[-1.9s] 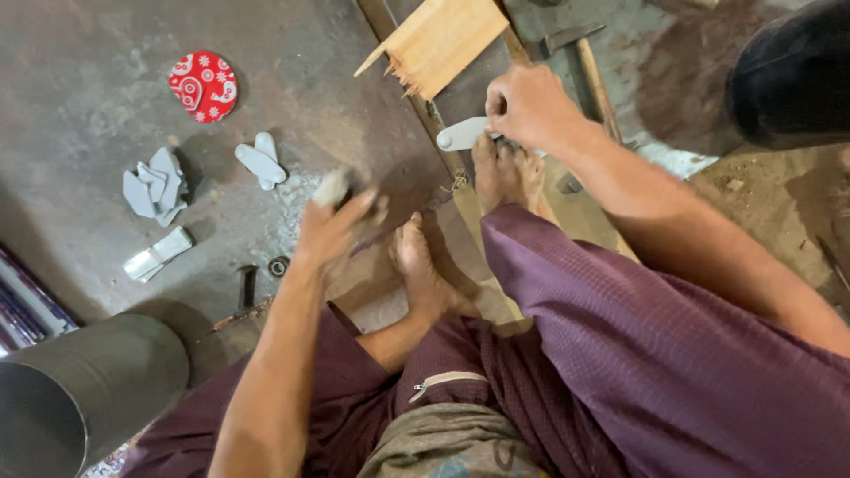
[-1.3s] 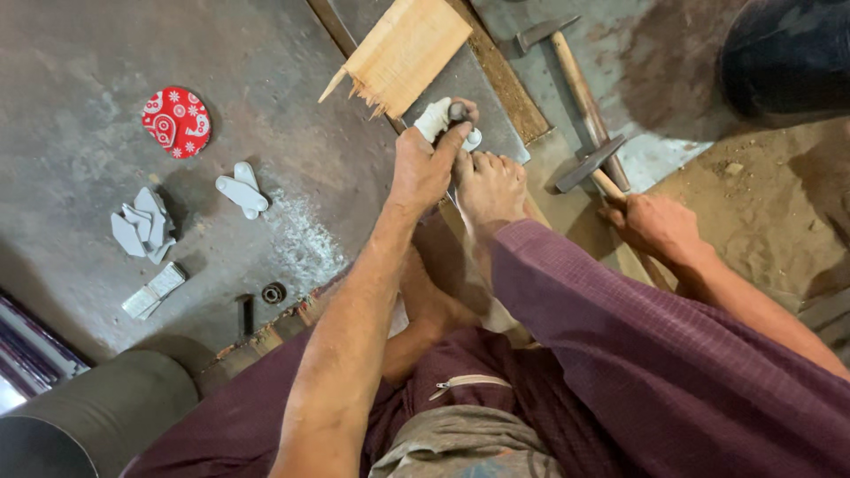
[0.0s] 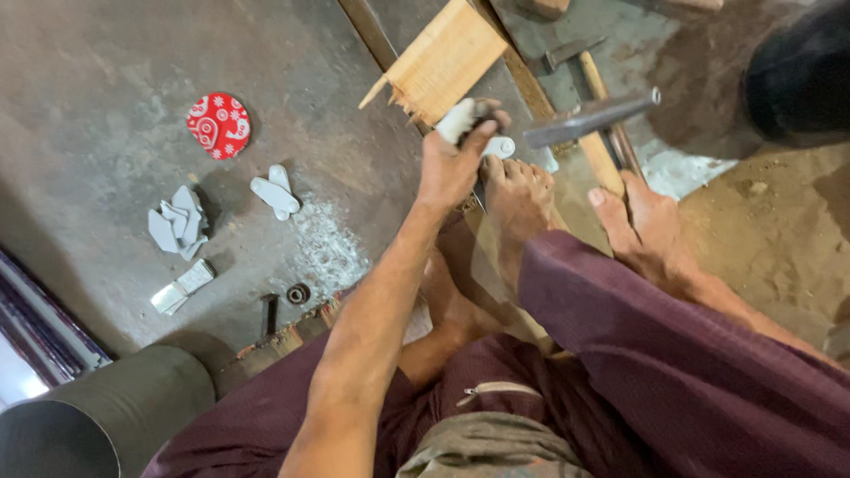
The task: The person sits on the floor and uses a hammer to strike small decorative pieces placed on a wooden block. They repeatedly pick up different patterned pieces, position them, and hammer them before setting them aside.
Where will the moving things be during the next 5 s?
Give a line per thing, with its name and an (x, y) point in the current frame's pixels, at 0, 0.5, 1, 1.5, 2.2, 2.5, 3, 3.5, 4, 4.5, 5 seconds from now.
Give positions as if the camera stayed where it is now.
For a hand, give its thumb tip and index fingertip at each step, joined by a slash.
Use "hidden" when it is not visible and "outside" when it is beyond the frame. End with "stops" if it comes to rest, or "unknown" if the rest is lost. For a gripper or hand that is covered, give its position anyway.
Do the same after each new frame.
wooden-handled metal hammer: (600, 159) (582, 166) (565, 155) (541, 138) (589, 153) (611, 159) stops
small steel punch: (478, 119) (432, 137) (448, 121) (457, 134) (410, 164) (398, 186) (425, 184) (424, 191) (427, 191) (423, 188) (412, 205)
stack of white oval metal pieces: (491, 147) (491, 147) (491, 147) (491, 147) (467, 147) (468, 167) (475, 163) (474, 177) (480, 186) (481, 182) (460, 209)
left hand: (488, 122)/(492, 104) (448, 145)/(446, 125) (458, 133)/(458, 113) (464, 139)/(466, 119) (438, 142)/(434, 152) (431, 162)/(432, 167) (472, 171)/(472, 161) (470, 180)/(472, 168) (475, 182)/(475, 172) (455, 185)/(461, 179) (451, 212)/(451, 199)
right hand: (600, 196)/(608, 195) (584, 199)/(596, 197) (570, 188)/(594, 184) (550, 160)/(581, 153) (549, 152)/(549, 122) (486, 195)/(473, 156) (500, 199)/(488, 180) (504, 202)/(488, 186) (507, 207)/(490, 189) (515, 206)/(501, 180) (496, 220)/(471, 192)

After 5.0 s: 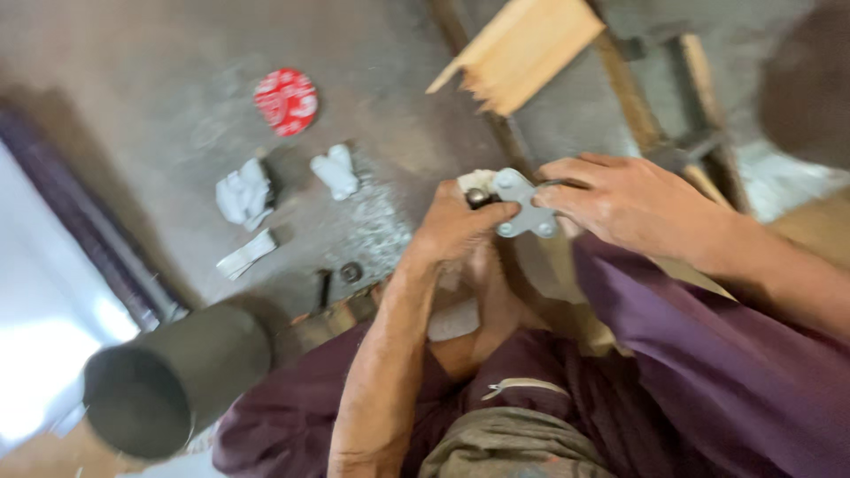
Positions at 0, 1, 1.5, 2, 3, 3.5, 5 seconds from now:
wooden-handled metal hammer: (701, 179) (701, 179) (701, 179) (701, 179) (701, 179) (706, 186) (731, 140)
small steel punch: (475, 198) (307, 196) (373, 182) (472, 162) (538, 95) (596, 117) (509, 129)
stack of white oval metal pieces: (525, 206) (367, 221) (316, 226) stops
stack of white and red oval metal pieces: (333, 174) (333, 174) (334, 170) (518, 140) (561, 144) (574, 140) (574, 140)
left hand: (516, 209)/(517, 194) (323, 183)/(310, 191) (343, 162)/(326, 169) (508, 136)/(494, 131) (556, 111)/(554, 91) (592, 136)/(602, 115) (522, 137)/(524, 114)
right hand: (565, 223)/(542, 191) (554, 234)/(554, 240) (546, 237)/(548, 243) (545, 140)/(542, 135) (589, 120)/(610, 112) (701, 220)/(724, 215) (724, 198)/(746, 192)

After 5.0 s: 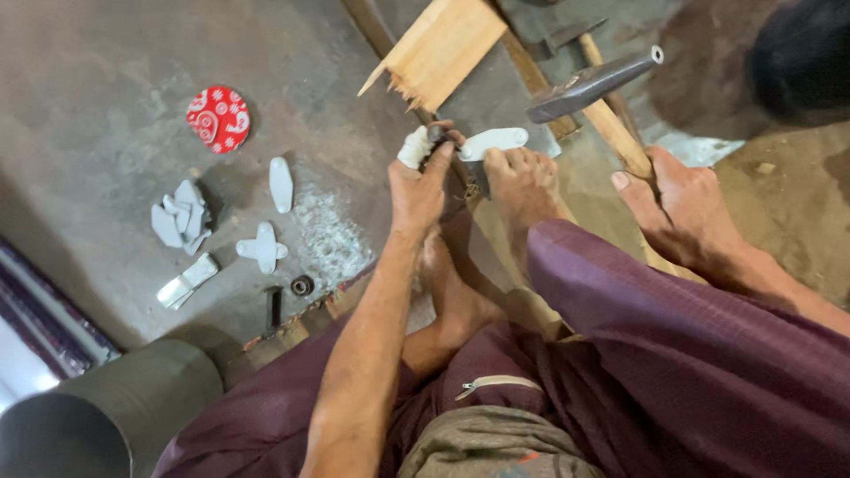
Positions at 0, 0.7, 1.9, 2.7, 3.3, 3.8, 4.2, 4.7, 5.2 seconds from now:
wooden-handled metal hammer: (614, 130) (609, 121) hidden (598, 162) stops
small steel punch: (436, 137) (455, 142) (416, 168) (389, 225) (387, 229) (391, 230) stops
stack of white and red oval metal pieces: (493, 142) (493, 142) (467, 147) (442, 205) (436, 205) (438, 211) (443, 214) (447, 219) (450, 219)
left hand: (448, 143)/(447, 123) (461, 151)/(461, 134) (440, 147)/(443, 160) (420, 222)/(415, 200) (420, 210)/(421, 191) (427, 209)/(427, 198) (431, 211)/(431, 204) (432, 215)/(431, 209) (438, 218)/(436, 205)
right hand: (622, 182)/(639, 176) (625, 178)/(645, 172) (535, 137)/(534, 121) (454, 191)/(443, 181) (462, 201)/(449, 205) (463, 234)/(451, 218) (470, 240)/(459, 222) (473, 239)/(463, 221) (472, 237)/(466, 218)

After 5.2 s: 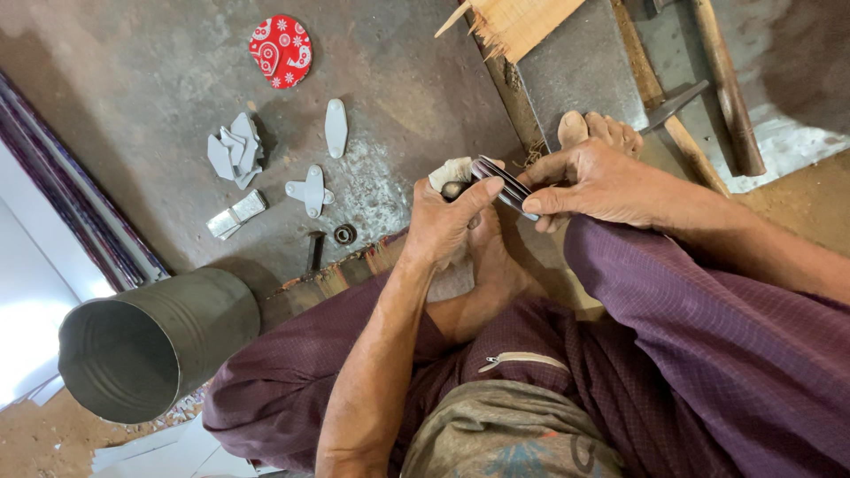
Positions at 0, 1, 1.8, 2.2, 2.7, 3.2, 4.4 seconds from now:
stack of white and red oval metal pieces: (506, 186) (510, 184) (515, 176) (515, 178) (507, 184) (511, 197) (310, 194)
left hand: (497, 182)/(495, 168) (495, 184)/(495, 174) (514, 197)/(506, 180) (515, 199)/(508, 183) (486, 193)/(492, 176) (492, 191)/(497, 189) (310, 194)/(287, 199)
right hand: (529, 207)/(522, 187) (532, 199)/(523, 195) (530, 210)/(528, 199) (533, 214)/(523, 189) (536, 209)/(523, 183) (535, 207)/(523, 176) (545, 180)/(541, 181)

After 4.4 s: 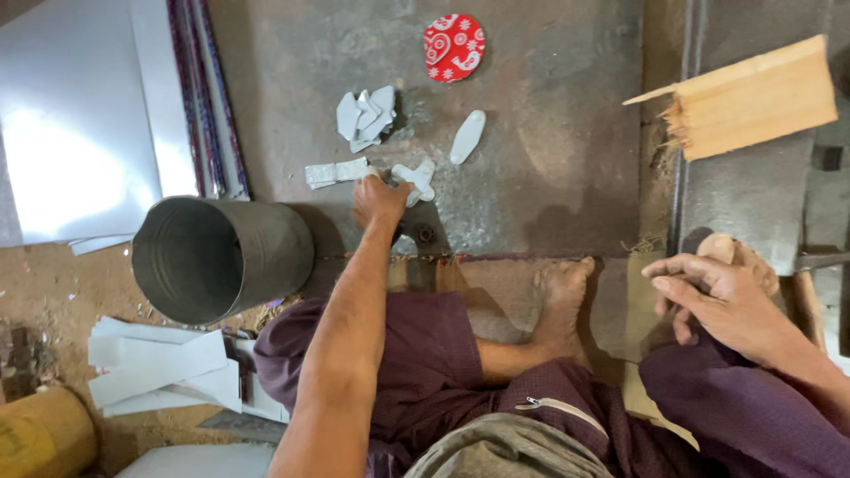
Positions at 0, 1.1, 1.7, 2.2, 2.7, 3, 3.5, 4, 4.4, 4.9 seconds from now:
wooden-handled metal hammer: outside outside (823, 314) (806, 309) outside outside outside outside outside (825, 310)
small steel punch: hidden hidden hidden (771, 178) (782, 217) (787, 219) (755, 176) (696, 199) (705, 209) (650, 214)
stack of white oval metal pieces: (467, 137) (703, 205) (723, 228) (734, 231) (734, 231) (734, 231) (734, 231) (734, 231) (734, 231) (713, 216)
left hand: (410, 185)/(386, 179) (673, 218)/(680, 189) (692, 231)/(693, 209) (770, 200)/(780, 178) (772, 232)/(785, 216) (780, 233)/(797, 213) (768, 195)/(779, 184) (695, 216)/(710, 201) (696, 224)/(705, 207) (695, 221)/(647, 211)
right hand: (660, 280)/(650, 276) (729, 211)/(742, 186) (749, 234)/(776, 227) (779, 344)/(803, 355) (823, 362)/outside outside outside outside (752, 268)/(769, 272) (818, 345)/(847, 358)

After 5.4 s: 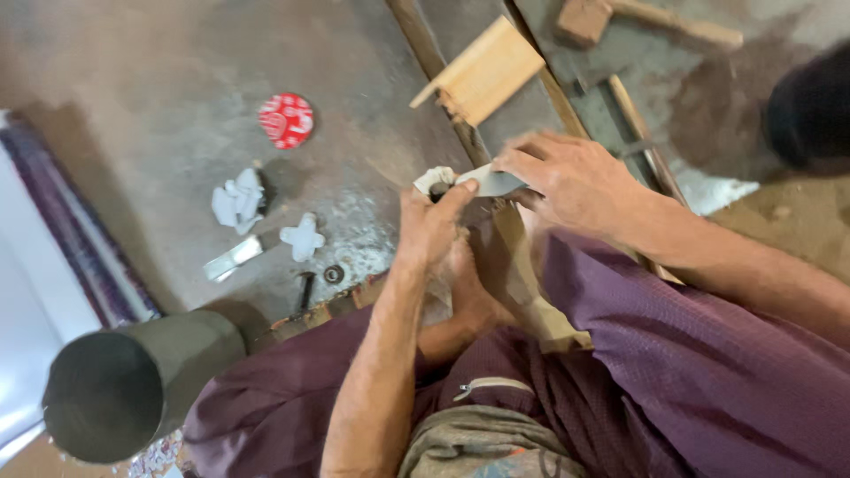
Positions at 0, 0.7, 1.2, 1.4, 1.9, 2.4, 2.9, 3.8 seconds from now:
small steel punch: (440, 191) (368, 388) (290, 385) (272, 310) (270, 231) (310, 211) (304, 289) (331, 258)
stack of white oval metal pieces: (490, 181) (491, 322) (418, 332) (377, 280) (288, 190) (376, 181) (380, 236) (415, 235)
purple patterned oval metal pieces: hidden hidden hidden (375, 249) (319, 94) (354, 161) (370, 169) (401, 185)
left hand: (468, 183)/(464, 189) (473, 396)/(469, 338) (361, 373)/(373, 347) (322, 285)/(330, 283) (255, 202)/(265, 181) (338, 175)/(347, 180) (342, 253)/(348, 232) (370, 245)/(361, 231)
right hand: (519, 197)/(505, 166) (571, 413)/(502, 303) (459, 410)/(426, 320) (398, 288)/(389, 238) (334, 87)/(333, 91) (379, 175)/(389, 148) (405, 283)/(390, 219) (430, 200)/(425, 172)

